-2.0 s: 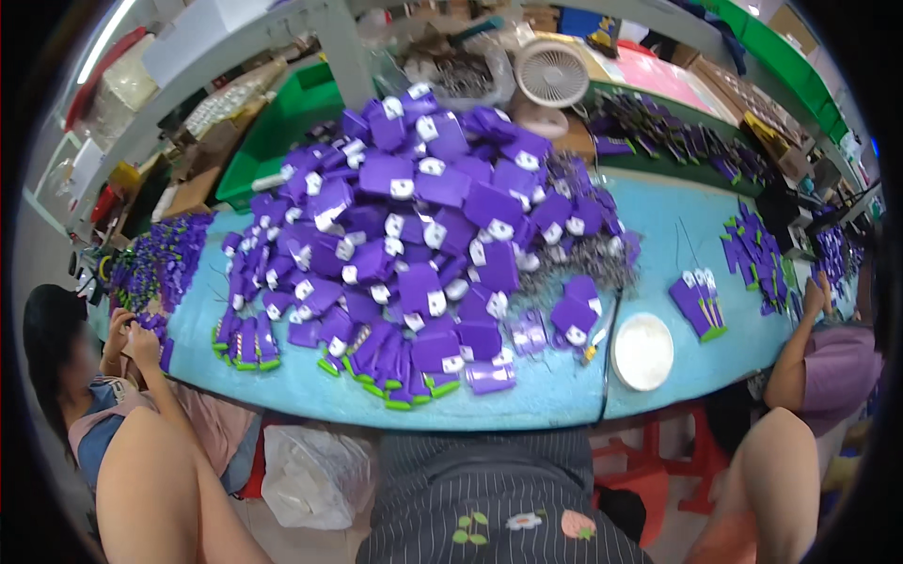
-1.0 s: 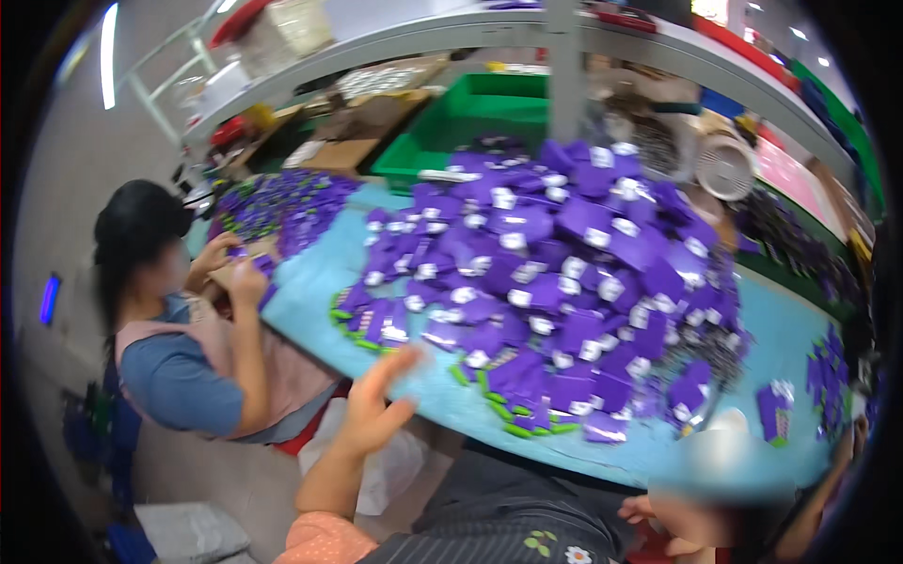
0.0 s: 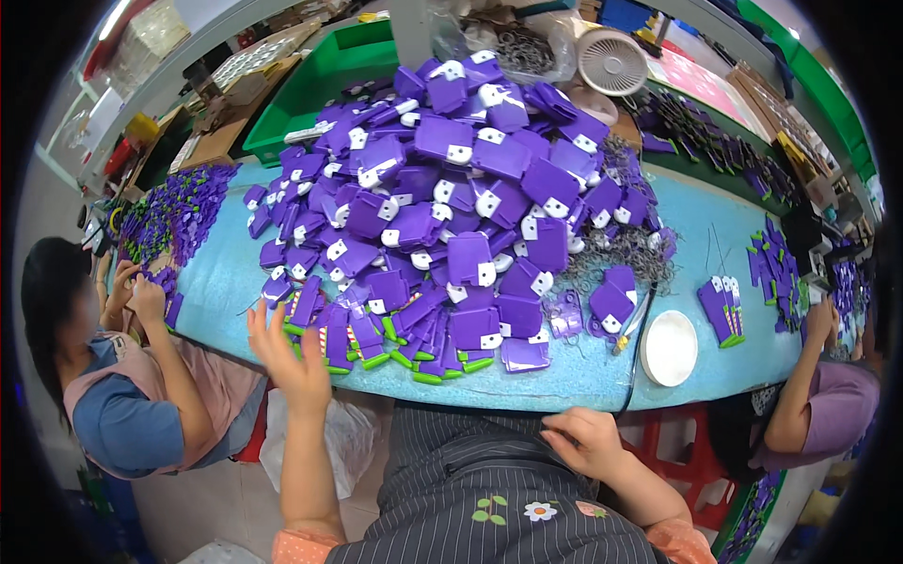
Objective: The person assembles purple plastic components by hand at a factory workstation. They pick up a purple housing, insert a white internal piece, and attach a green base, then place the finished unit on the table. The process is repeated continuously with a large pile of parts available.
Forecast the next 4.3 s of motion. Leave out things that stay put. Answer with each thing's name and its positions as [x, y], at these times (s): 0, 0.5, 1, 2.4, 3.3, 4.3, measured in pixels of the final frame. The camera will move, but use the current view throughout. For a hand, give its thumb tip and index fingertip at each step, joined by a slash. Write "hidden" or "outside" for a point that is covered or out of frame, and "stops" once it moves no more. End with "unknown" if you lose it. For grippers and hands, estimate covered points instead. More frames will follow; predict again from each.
purple plastic housing with white corner: [611, 306] [611, 306] [611, 306] [605, 303] [557, 425] [459, 416]
left hand: [324, 339]/[290, 317] [406, 515]/[420, 499] [376, 515]/[395, 508] [421, 448]/[417, 426] [545, 438]/[549, 423] [455, 416]/[462, 408]
right hand: [548, 438]/[553, 424] [589, 506]/[587, 498] [584, 504]/[575, 503] [604, 315]/[620, 296] [552, 460]/[574, 391] [441, 335]/[429, 308]

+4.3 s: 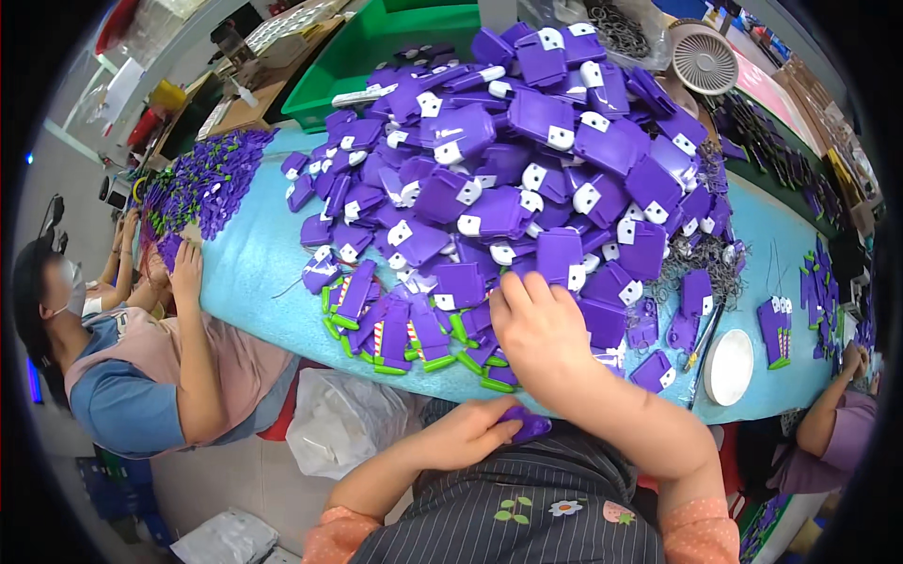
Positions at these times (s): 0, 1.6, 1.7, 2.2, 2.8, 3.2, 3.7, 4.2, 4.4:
purple plastic housing with white corner: [526, 424] [580, 412] [585, 421] [586, 425] stops
left hand: [517, 420]/[523, 412] [581, 431]/[596, 406] [584, 442]/[599, 415] [586, 444]/[597, 422] [586, 448]/[595, 427] [586, 446]/[600, 424] [583, 444]/[596, 425] stops
right hand: [514, 335]/[505, 305] [628, 427]/[636, 411] [624, 423]/[637, 405] [627, 421]/[636, 409] [618, 427]/[629, 421] [615, 426]/[635, 419] [621, 428]/[635, 428] stops

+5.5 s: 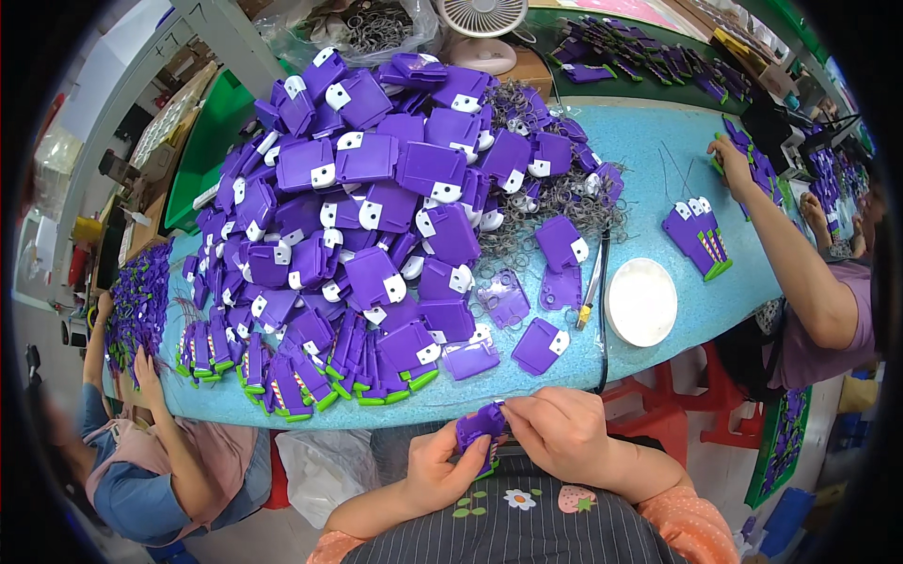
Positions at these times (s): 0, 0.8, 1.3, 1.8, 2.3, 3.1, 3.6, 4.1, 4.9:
purple plastic housing with white corner: [481, 423] [494, 419] [477, 415] [448, 424] [493, 403] [539, 398] [537, 420] [493, 428] [516, 438]
purple cover half with white corner: [539, 345] [539, 345] [539, 345] [539, 345] [539, 345] [539, 345] [539, 345] [538, 342] [520, 436]
purple striped insert with green base: [487, 461] hidden hidden [464, 460] [512, 445] [536, 444] [526, 455] [501, 475] [514, 489]
small metal ring spring: hidden hidden hidden hidden hidden [591, 392] [556, 413] [508, 422] hidden
left hand: [486, 441]/[490, 420] [486, 428]/[482, 401] [485, 433]/[479, 406] [452, 441]/[465, 413] [488, 418]/[503, 383] [532, 424]/[547, 386] [522, 441]/[541, 415] [487, 454]/[510, 415] [520, 471]/[528, 430]
right hand: [512, 412]/[517, 406] [504, 421]/[494, 393] [500, 413]/[490, 396] [505, 343]/[526, 322] [547, 400]/[549, 396] [606, 393]/[605, 385] [578, 408]/[581, 398] [556, 360]/[556, 313] [531, 434]/[521, 414]

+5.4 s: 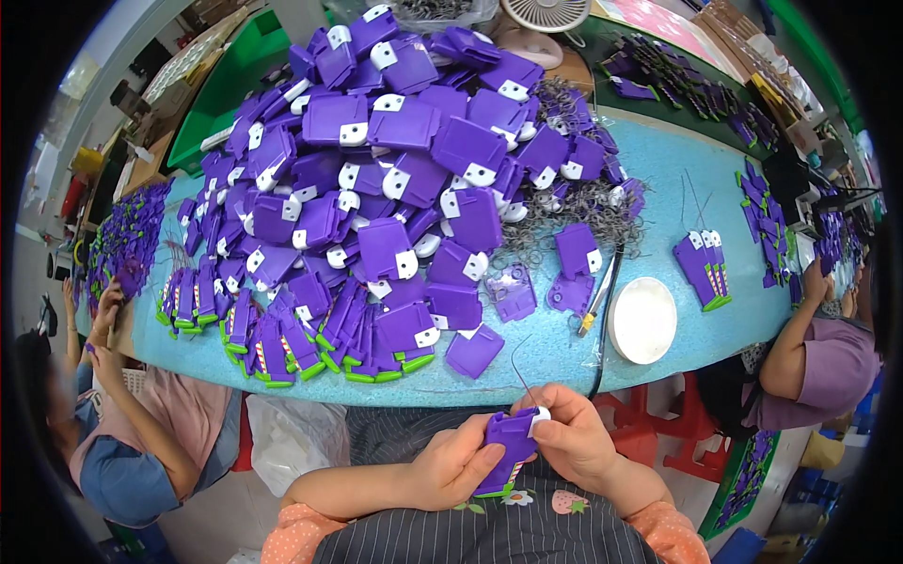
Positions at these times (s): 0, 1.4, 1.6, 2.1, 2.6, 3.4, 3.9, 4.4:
purple plastic housing with white corner: [515, 431] [521, 432] [705, 290] [697, 254] stops
purple plastic housing with white corner: [474, 351] [474, 351] [477, 350] [466, 336] [498, 406] [330, 391] [351, 386] [408, 381]
purple cover half with white corner: [516, 431] [521, 432] [705, 290] [697, 254] stops
purple striped insert with green base: [497, 477] hidden [697, 327] [712, 291] stops
purple striped insert with green base: hidden hidden hidden hidden hidden hidden [417, 338] [443, 423]
left hand: [501, 449]/[512, 424] [522, 447]/[510, 406] [490, 390]/[464, 341] [453, 361]/[449, 337] [478, 427]/[487, 386] [325, 393]/[337, 371] [347, 395]/[362, 371] [404, 392]/[421, 360]
right hand: [532, 427]/[535, 407] [524, 445]/[530, 419] [700, 314]/[712, 291] [599, 338]/[646, 296] [494, 434]/[517, 374] [363, 333]/[360, 322] [428, 337]/[420, 324] [439, 462]/[433, 438]

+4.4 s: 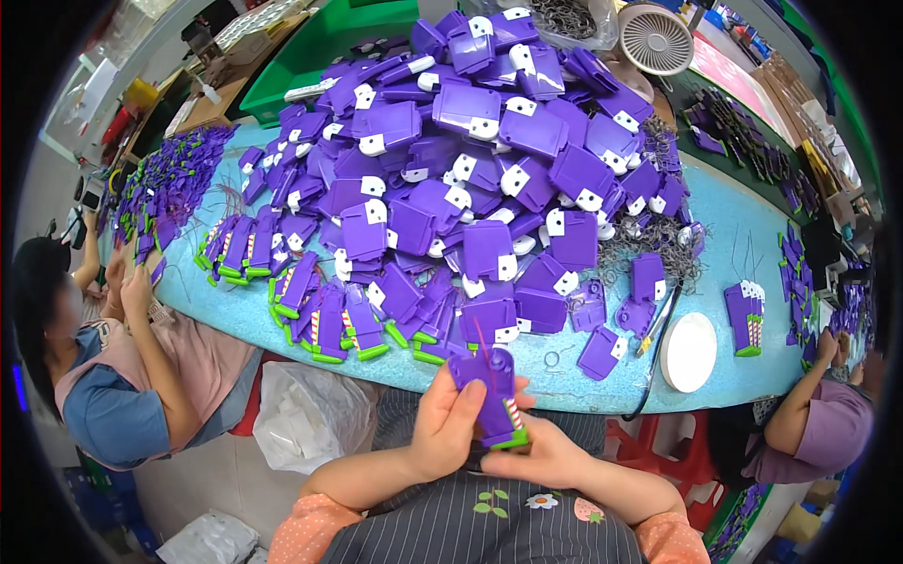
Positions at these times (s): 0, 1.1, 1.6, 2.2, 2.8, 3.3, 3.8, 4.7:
purple plastic housing with white corner: [483, 375] [503, 409] [529, 434] [504, 398] [471, 389] [540, 416] [583, 417] [567, 460]
purple striped insert with green base: [502, 422] [508, 448] [515, 466] [514, 441] [503, 433] [551, 455] [581, 456] [554, 489]
small metal ring spring: [552, 358] [552, 358] [552, 358] [552, 358] [642, 376] [701, 385] [676, 407] hidden
left hand: [476, 385]/[494, 357] [499, 435]/[509, 405] [516, 451]/[533, 427] [499, 421]/[504, 391] [461, 410]/[466, 374] [518, 434]/[535, 410] [558, 440]/[577, 407] [536, 481]/[560, 458]
right hand: [488, 461]/[480, 437] [535, 404]/[543, 398] [581, 322]/[584, 320] [522, 408]/[511, 390] [549, 388]/[549, 368] [706, 395]/[708, 393] [680, 415]/[683, 411] [598, 412]/[603, 387]

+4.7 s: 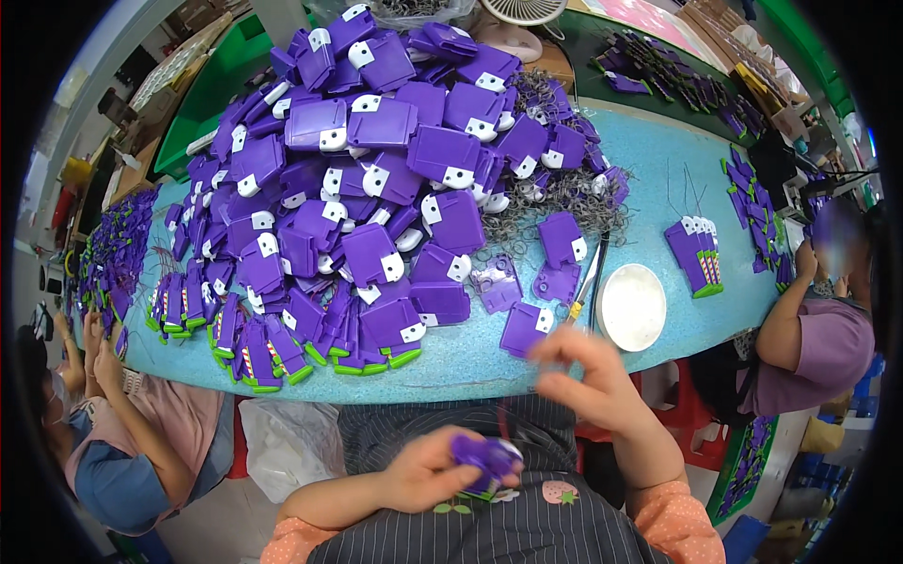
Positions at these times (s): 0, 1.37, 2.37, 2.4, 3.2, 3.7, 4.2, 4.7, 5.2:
purple plastic housing with white corner: [487, 455] [487, 433] [465, 409] [466, 407] [699, 251] [679, 239] stops
purple plastic housing with white corner: [392, 323] [392, 323] [392, 323] [392, 323] [398, 354] [472, 403] [334, 347] [330, 327] [404, 380]
purple cover half with white corner: [525, 330] [488, 432] [465, 409] [466, 407] [699, 251] [679, 239] stops
purple striped insert with green base: [480, 486] [476, 478] [494, 436] [495, 435] [708, 275] [699, 277] stops
purple striped insert with green base: hidden hidden hidden hidden hidden hidden hidden [411, 345] [434, 430]
left hand: [477, 476]/[500, 449] [477, 450]/[484, 430] [458, 414]/[460, 388] [464, 417]/[465, 390] [408, 364]/[394, 338] [455, 420]/[467, 380] [326, 345]/[337, 325] [326, 329]/[337, 311] [391, 389]/[415, 366]
right hand: [529, 396]/[534, 368] [503, 435]/[509, 418] [495, 431]/[496, 425] [493, 429]/[494, 422] [685, 262]/[712, 246] [471, 432]/[482, 368] [408, 381]/[392, 355] [452, 368]/[436, 349] [453, 454]/[438, 423]

